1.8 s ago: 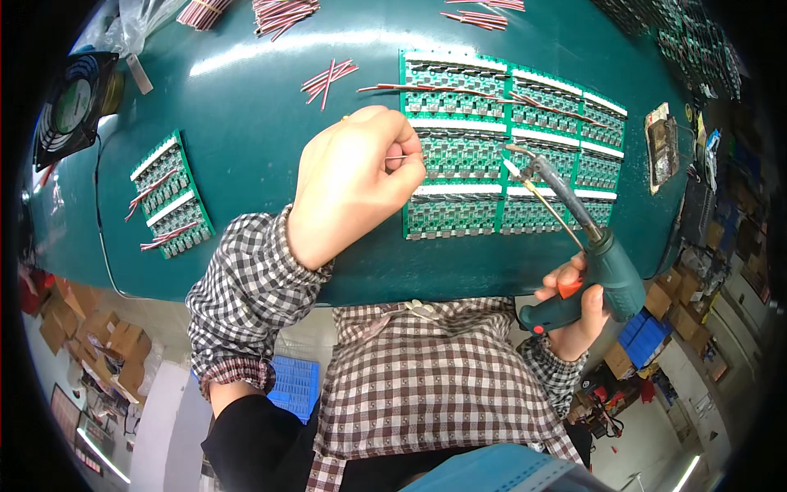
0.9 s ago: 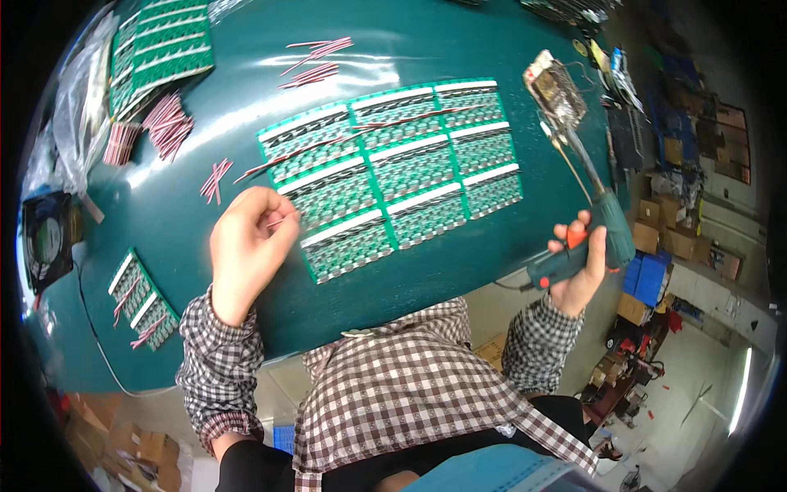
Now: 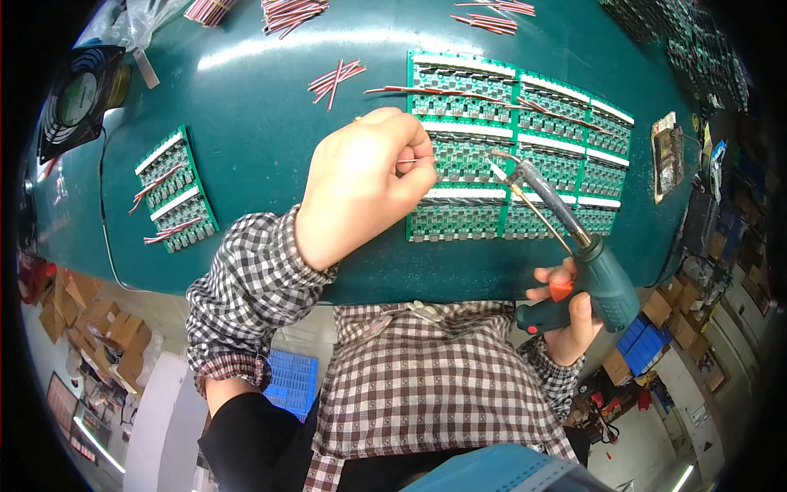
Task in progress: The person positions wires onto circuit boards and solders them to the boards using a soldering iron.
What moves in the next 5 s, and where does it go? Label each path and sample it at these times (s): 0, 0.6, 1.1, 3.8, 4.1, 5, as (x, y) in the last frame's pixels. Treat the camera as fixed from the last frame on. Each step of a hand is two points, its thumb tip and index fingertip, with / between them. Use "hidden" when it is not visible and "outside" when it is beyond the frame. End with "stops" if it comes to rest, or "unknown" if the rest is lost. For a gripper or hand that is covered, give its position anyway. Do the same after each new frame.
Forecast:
green soldering gun: (589, 248) (562, 250) (550, 248) (549, 254) (547, 257) (541, 254)
right hand: (581, 299)/(569, 256) (553, 298)/(547, 258) (536, 298)/(530, 270) (513, 308)/(550, 260) (513, 308)/(545, 261) (506, 311)/(550, 259)

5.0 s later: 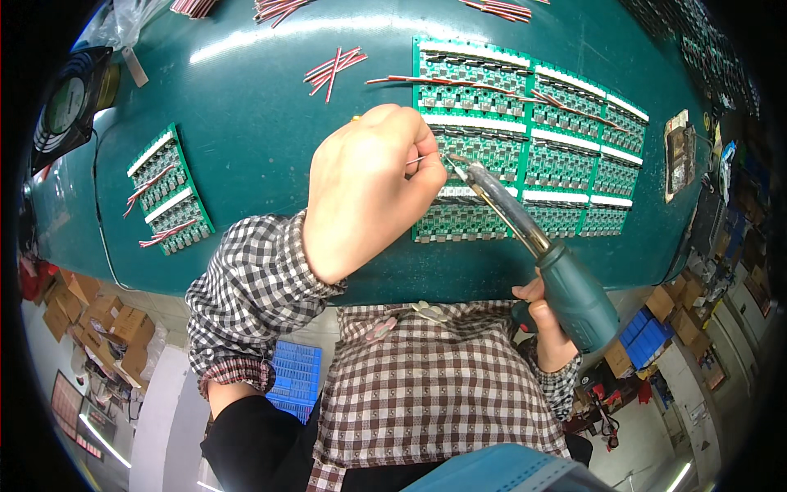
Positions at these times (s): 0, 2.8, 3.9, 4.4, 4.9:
right hand: (513, 312)/(560, 259) (514, 315)/(554, 267) (513, 314)/(549, 267) (511, 315)/(543, 273) (510, 314)/(541, 275)

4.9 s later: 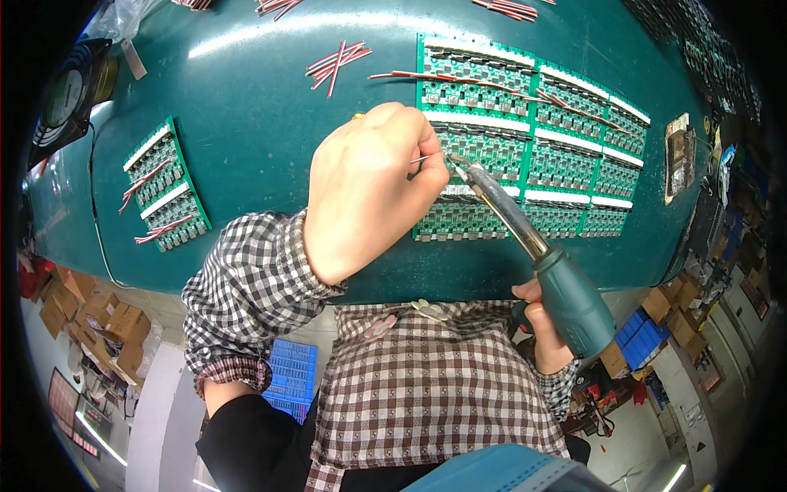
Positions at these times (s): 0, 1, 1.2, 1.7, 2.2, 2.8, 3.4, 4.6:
green soldering gun: (550, 260) (554, 262) (560, 261) (592, 254) (598, 258) (616, 242) hidden (634, 320)
short red and white wire: (421, 159) (422, 159) (423, 156) (387, 173) stops
short red and white wire: (336, 69) (336, 69) (336, 69) (336, 69) (360, 89) hidden hidden (506, 257)
left hand: (421, 157)/(423, 153) (423, 157)/(422, 154) (424, 154)/(423, 152) (352, 109)/(340, 91) (332, 102)/(317, 103) (362, 123)/(348, 120) (376, 110)/(371, 101) (540, 258)/(556, 232)
right hand: (511, 315)/(542, 276) (513, 317)/(557, 267) (517, 315)/(563, 265) (573, 298)/(574, 261) (581, 303)/(582, 265) (592, 276)/(587, 254) (639, 295)/(627, 266) (611, 366)/(601, 314)

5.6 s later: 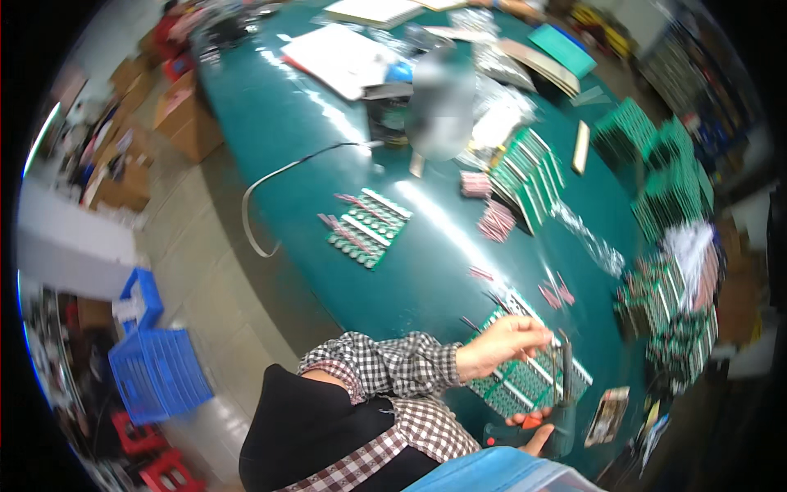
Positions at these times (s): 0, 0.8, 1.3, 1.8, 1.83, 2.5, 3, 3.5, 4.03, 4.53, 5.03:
green soldering gun: hidden (557, 407) (554, 413) (578, 411) (584, 411) (551, 410) (532, 426) (524, 425) (517, 425) (514, 421) (513, 418)
short red and white wire: hidden (542, 338) (542, 347) (509, 329) (508, 329) (493, 333) (480, 335) stops
left hand: (547, 337)/(547, 345) (540, 334)/(542, 338) (541, 340)/(544, 344) (501, 330)/(505, 319) (501, 331)/(504, 322) (487, 332)/(486, 328) (481, 334)/(483, 332) stops

